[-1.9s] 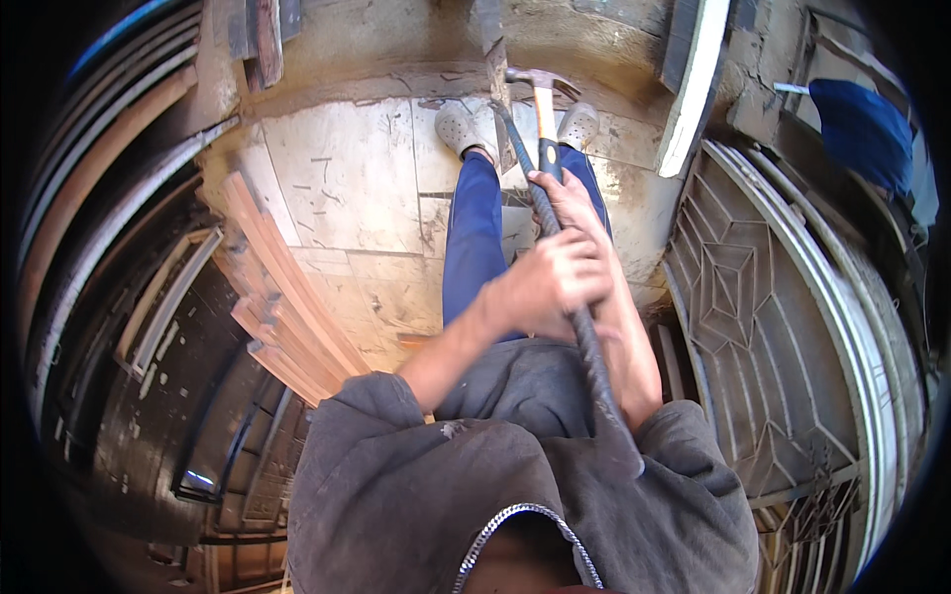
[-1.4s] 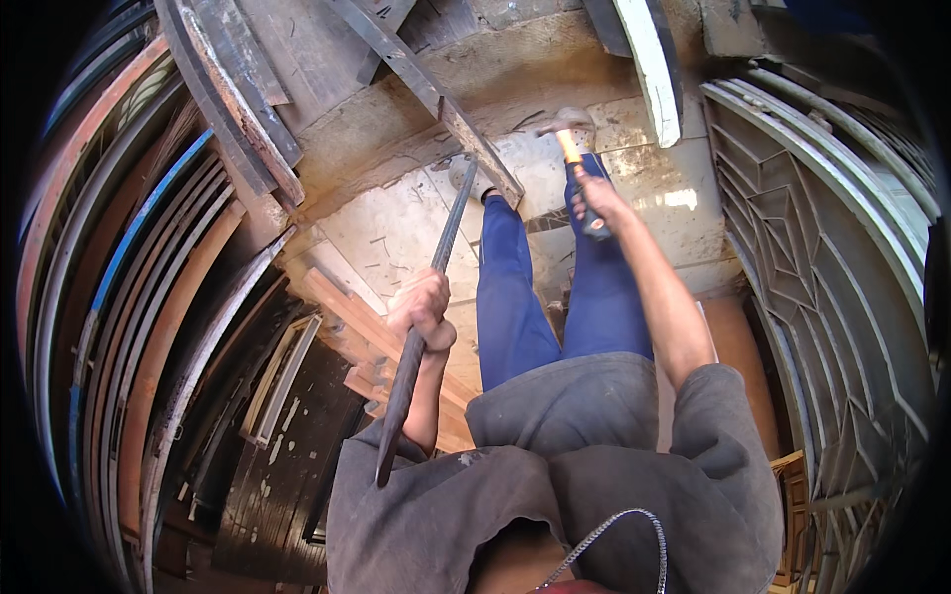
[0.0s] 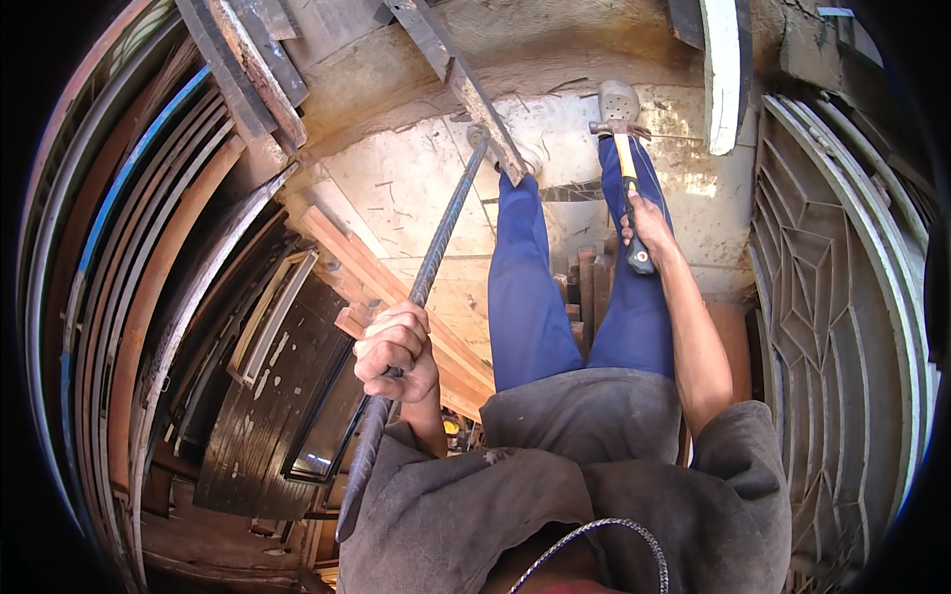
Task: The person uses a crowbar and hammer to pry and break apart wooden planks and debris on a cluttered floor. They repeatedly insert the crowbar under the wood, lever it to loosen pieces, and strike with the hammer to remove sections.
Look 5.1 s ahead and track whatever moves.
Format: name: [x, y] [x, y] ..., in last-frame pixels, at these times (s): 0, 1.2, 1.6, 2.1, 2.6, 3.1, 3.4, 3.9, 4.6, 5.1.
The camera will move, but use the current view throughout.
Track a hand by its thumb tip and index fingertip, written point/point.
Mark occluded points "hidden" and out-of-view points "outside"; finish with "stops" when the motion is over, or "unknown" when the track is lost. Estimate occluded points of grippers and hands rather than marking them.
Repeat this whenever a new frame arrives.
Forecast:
steel crowbar: [412, 309] [388, 303] [378, 305] [369, 303] [341, 303] [323, 318] [274, 312] [309, 343] [279, 318] [178, 327]
claw hammer with orange and black handle: [629, 186] [520, 210] [626, 194] [602, 204] [601, 206] [483, 228] [574, 226] [583, 245] [281, 293] [169, 315]
left hand: [364, 396]/[408, 365] [349, 381]/[388, 356] [342, 389]/[378, 358] [328, 375]/[369, 350] [301, 377]/[342, 347] [332, 352]/[340, 333] [264, 355]/[287, 340] [291, 380]/[327, 366] [261, 317]/[297, 284] [167, 305]/[177, 298]
right hand: [632, 190]/[627, 209] [524, 206]/[522, 229] [627, 197]/[619, 212] [603, 210]/[595, 225] [603, 207]/[596, 224] [495, 226]/[495, 246] [575, 233]/[570, 252] [580, 269]/[590, 271] [325, 351]/[297, 306] [210, 352]/[176, 307]

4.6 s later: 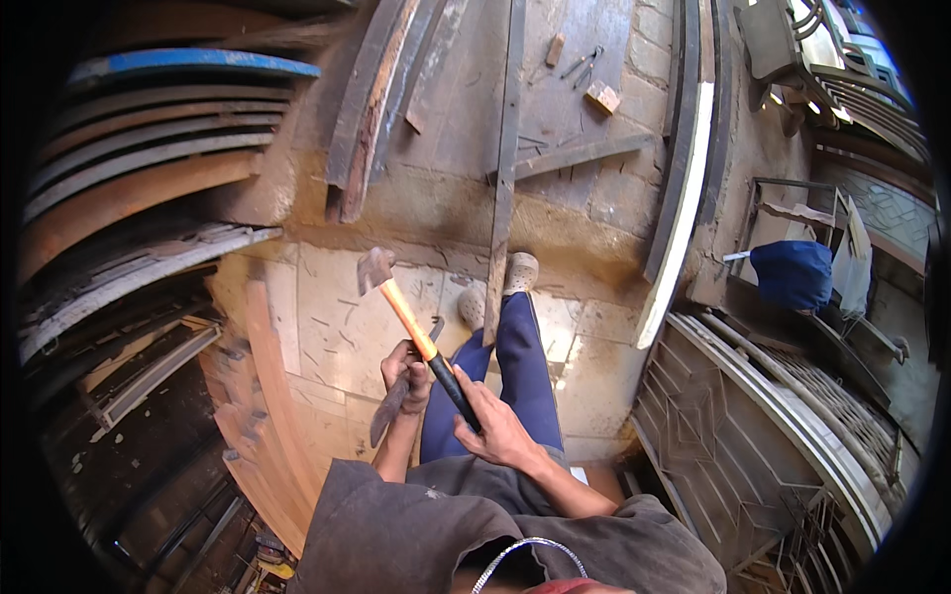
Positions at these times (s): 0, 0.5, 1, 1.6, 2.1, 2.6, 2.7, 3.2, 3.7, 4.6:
steel crowbar: [406, 374] [316, 302] [282, 18] hidden hidden hidden hidden outside outside outside
claw hammer with orange and black handle: [428, 350] [334, 276] [337, 27] hidden hidden hidden hidden outside outside outside
long dark wooden beam with hinge: [511, 104] [511, 104] [511, 104] [511, 104] [511, 104] [511, 104] [511, 104] [511, 104] outside outside
left hand: [419, 362]/[428, 351] [356, 267]/[349, 270] [361, 47]/[358, 64] outside unknown
right hand: [463, 420]/[463, 367] [428, 366]/[424, 285] [624, 175]/[633, 167] [708, 204]/[710, 220] unknown

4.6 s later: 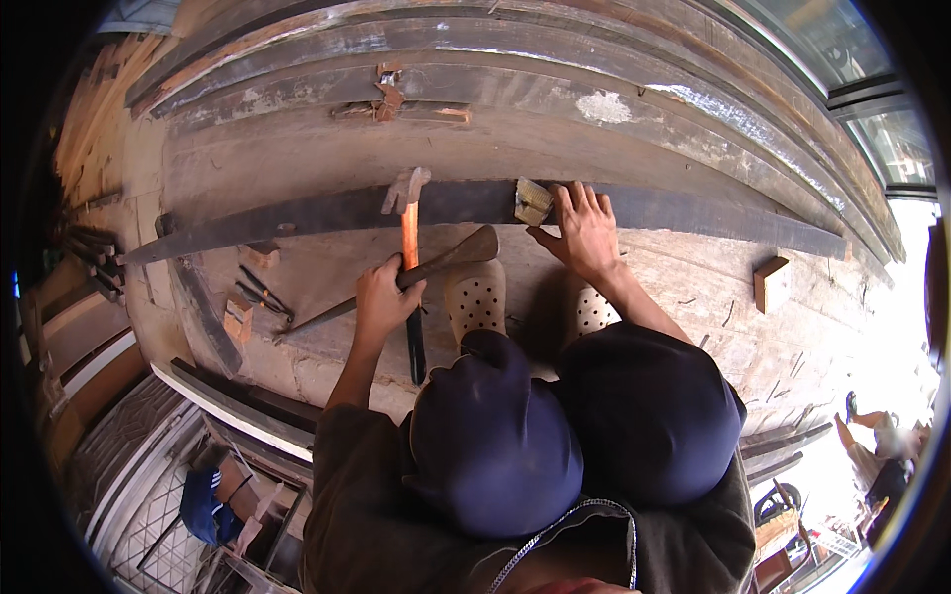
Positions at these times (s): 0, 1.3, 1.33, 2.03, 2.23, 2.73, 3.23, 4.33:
steel crowbar: [389, 284] [381, 286] [382, 285] [329, 339] [321, 318] [307, 290] stops
claw hammer with orange and black handle: [410, 267] [443, 252] [443, 252] [443, 252] [443, 252] [443, 264] [370, 173] [570, 200]
long dark wooden beam with hinge: [498, 203] [401, 205] stops
left hand: [426, 280]/[412, 269] [448, 275]/[416, 251] [447, 275]/[418, 252] [366, 332]/[337, 331] [358, 311]/[328, 313] [411, 319]/[375, 283] [344, 147]/[375, 158] [605, 187]/[596, 192]
right hand: [538, 231]/[560, 188] [540, 222]/[547, 197] [539, 223]/[546, 198] [464, 208]/[482, 199] [478, 223]/[487, 178] [456, 265]/[432, 209] [475, 255]/[414, 244] [699, 188]/[697, 202]

